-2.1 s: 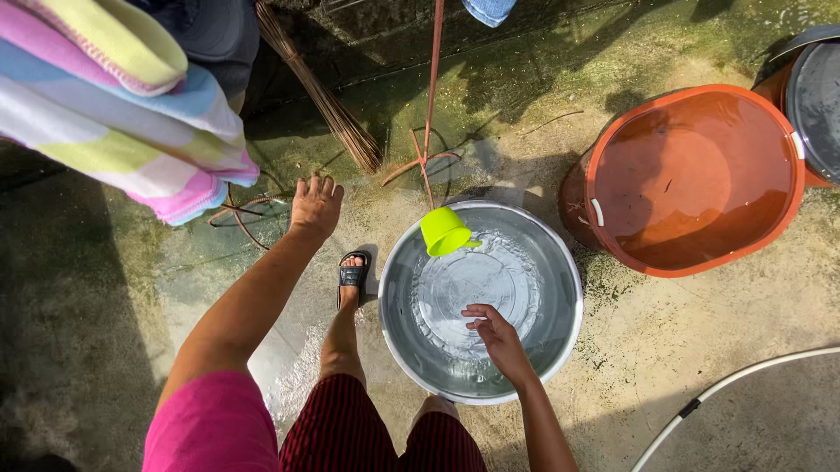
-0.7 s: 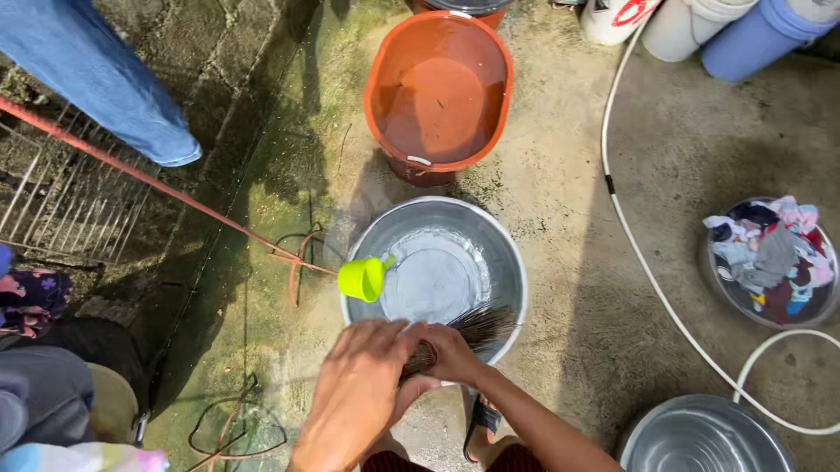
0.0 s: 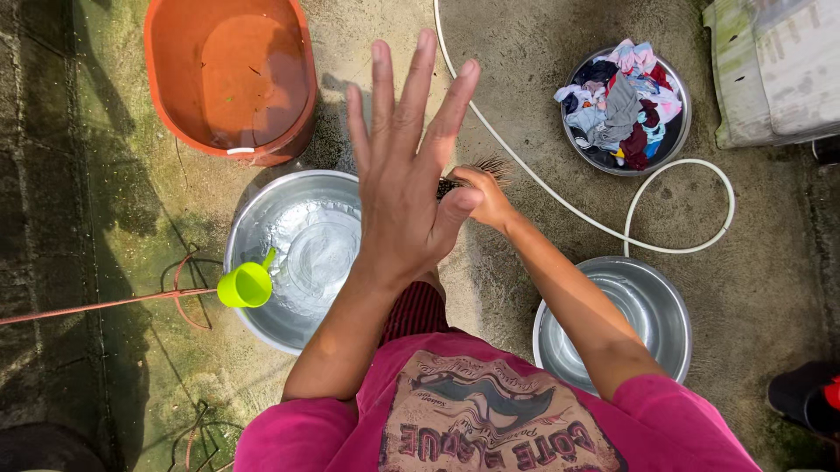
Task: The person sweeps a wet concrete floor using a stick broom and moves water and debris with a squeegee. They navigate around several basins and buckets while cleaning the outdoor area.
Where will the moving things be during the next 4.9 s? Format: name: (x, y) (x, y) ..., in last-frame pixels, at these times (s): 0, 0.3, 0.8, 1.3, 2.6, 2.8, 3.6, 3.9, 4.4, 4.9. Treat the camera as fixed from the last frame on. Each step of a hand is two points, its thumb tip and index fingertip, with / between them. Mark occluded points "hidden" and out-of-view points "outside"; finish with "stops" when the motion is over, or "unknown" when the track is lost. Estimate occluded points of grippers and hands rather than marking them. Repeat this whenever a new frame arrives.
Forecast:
brown stick broom: (472, 176) (471, 29) outside outside outside outside outside outside outside outside
left hand: (476, 195)/(463, 102) (455, 65)/(436, 37) outside outside outside outside outside outside outside outside
right hand: (453, 204)/(448, 179) (437, 109)/(427, 93) outside outside outside outside outside outside outside outside

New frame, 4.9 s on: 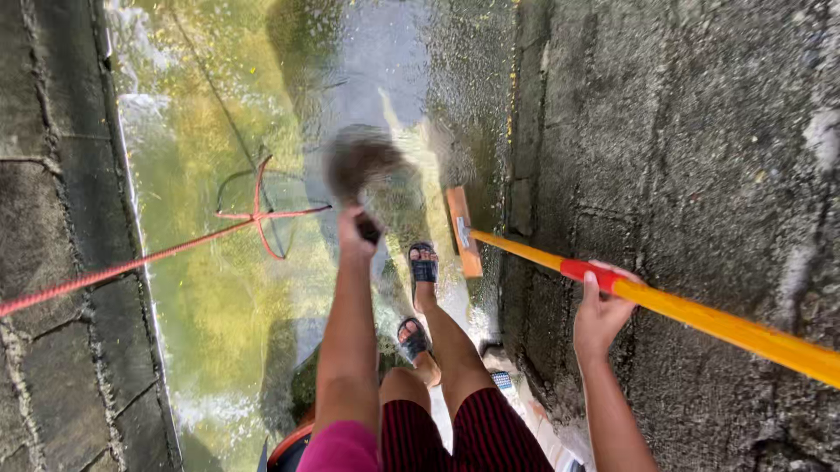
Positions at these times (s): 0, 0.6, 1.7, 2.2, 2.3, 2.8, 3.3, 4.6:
brown stick broom: (352, 184) (325, 197) (250, 105) (286, 45) (223, 64) outside outside (213, 31)
yellow-handled squeegee with wooden head: (584, 273) (631, 239) (487, 240) stops
left hand: (372, 205)/(368, 210) (364, 238)/(344, 226) (241, 133)/(252, 136) (283, 77)/(286, 79) (261, 92)/(250, 92) outside/(275, 2) outside (288, 9)/(258, 21)
right hand: (587, 272)/(613, 266) (637, 236)/(672, 240) (506, 222)/(503, 220) (470, 38)/(469, 31) (471, 23)/(468, 17) outside outside outside

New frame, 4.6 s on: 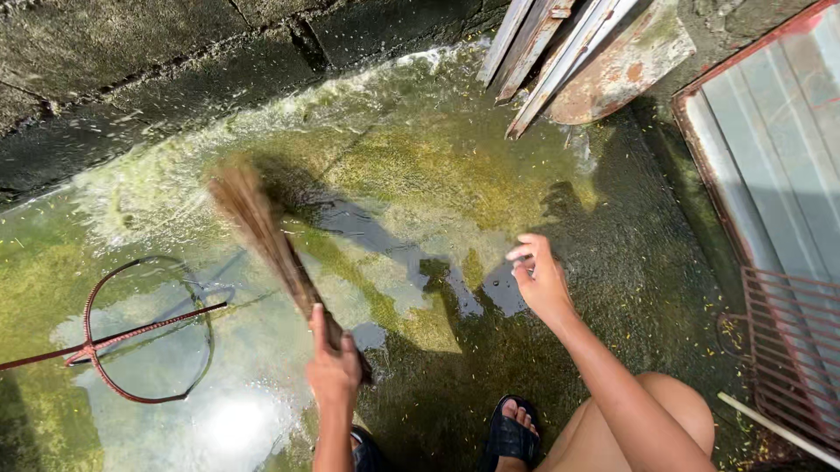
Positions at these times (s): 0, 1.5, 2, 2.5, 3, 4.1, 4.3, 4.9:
brown stick broom: (282, 260) (302, 229) (184, 284) (457, 318) (330, 260) outside outside outside
red rebar pole stand: (39, 358) (39, 358) (39, 358) (39, 358) (39, 358) (39, 358) (39, 358) outside
left hand: (351, 334)/(320, 304) (359, 309)/(329, 287) (246, 316)/(206, 304) (400, 389)/(406, 365) (317, 366)/(307, 331) outside outside outside
right hand: (518, 266)/(519, 240) (440, 256)/(442, 238) (443, 259)/(445, 241) (437, 252)/(436, 235) (410, 262)/(410, 244) (40, 359)/(16, 340) outside outside

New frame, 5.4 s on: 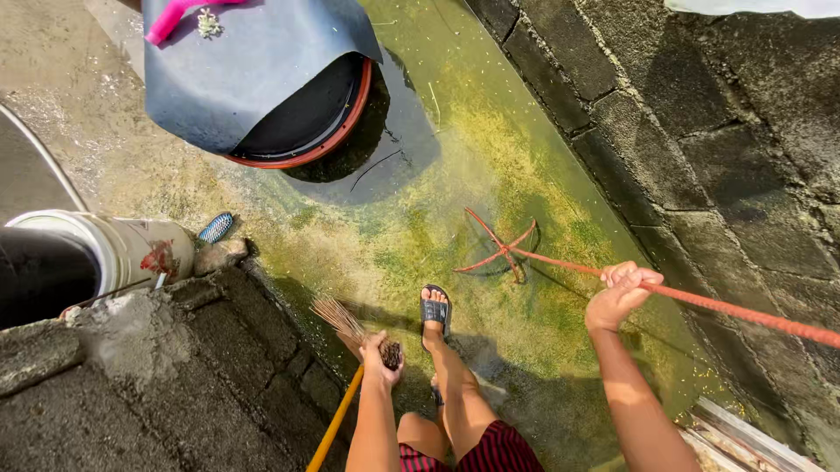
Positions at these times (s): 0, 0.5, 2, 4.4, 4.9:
brown stick broom: (354, 333) (448, 217) (576, 203) (415, 22) (443, 71)
red rebar pole stand: (643, 285) (630, 327) (577, 348) (586, 308) (595, 303)
left hand: (387, 329)/(380, 332) (442, 253)/(439, 246) (549, 227)/(541, 205) (381, 50)/(384, 71) (420, 72)/(422, 75)
right hand: (640, 272)/(635, 280) (643, 275)/(635, 283) (634, 285)/(616, 290) (632, 309)/(615, 307) (640, 300)/(624, 300)

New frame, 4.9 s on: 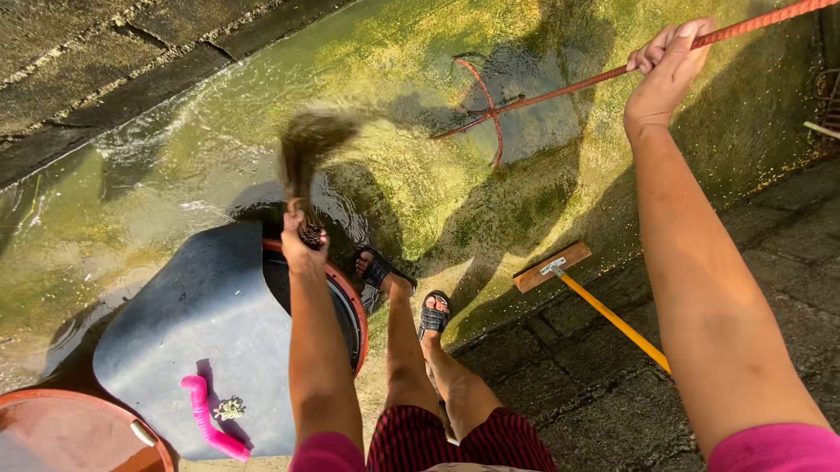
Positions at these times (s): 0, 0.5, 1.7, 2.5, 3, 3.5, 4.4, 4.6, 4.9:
brown stick broom: (299, 181) (351, 255) (351, 117) (98, 248) (151, 169) (68, 232) outside outside outside
red rebar pole stand: (643, 64) (620, 69) (294, 143) stops
left hand: (302, 212)/(300, 205) (338, 269)/(339, 272) (357, 127)/(361, 130) (83, 271)/(90, 265) (122, 179)/(137, 180) (55, 261)/(82, 249) outside/(23, 318) outside/(13, 332) outside
right hand: (695, 24)/(677, 41) (704, 19)/(682, 40) (97, 66)/(80, 64) outside outside outside outside outside outside

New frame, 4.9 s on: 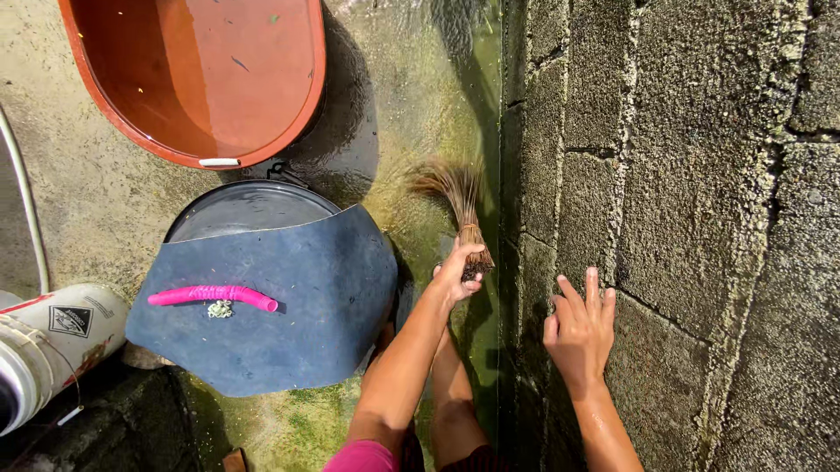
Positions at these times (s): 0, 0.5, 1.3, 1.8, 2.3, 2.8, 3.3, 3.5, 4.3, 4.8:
brown stick broom: (463, 216) (397, 220) (412, 173) (417, 297) outside (152, 459) (120, 456) stops
left hand: (480, 248)/(463, 235) (399, 286)/(400, 279) (416, 251)/(407, 224) (419, 360)/(411, 331) outside outside outside outside outside outside
right hand: (558, 309)/(554, 296) (599, 372)/(597, 358) (624, 383)/(636, 376) (613, 393)/(628, 390) (580, 393)/(603, 366) outside/(327, 454) outside outside outside outside

